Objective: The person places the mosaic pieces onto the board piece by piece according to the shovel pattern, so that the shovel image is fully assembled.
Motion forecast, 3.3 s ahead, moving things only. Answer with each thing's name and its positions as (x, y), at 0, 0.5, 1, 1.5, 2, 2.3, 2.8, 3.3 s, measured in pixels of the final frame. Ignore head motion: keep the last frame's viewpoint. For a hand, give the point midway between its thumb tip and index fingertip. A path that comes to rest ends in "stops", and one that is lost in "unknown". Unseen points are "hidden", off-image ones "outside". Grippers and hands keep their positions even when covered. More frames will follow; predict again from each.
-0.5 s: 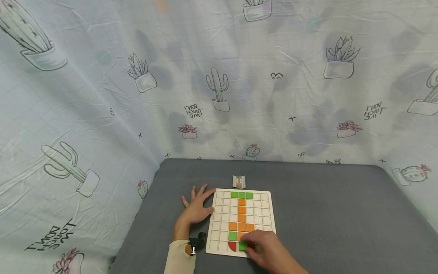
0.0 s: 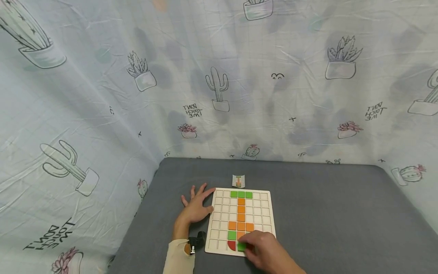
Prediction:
right hand: (240, 251) (240, 250) (240, 251) (237, 248) (228, 242) (228, 241) (231, 241) (266, 221)

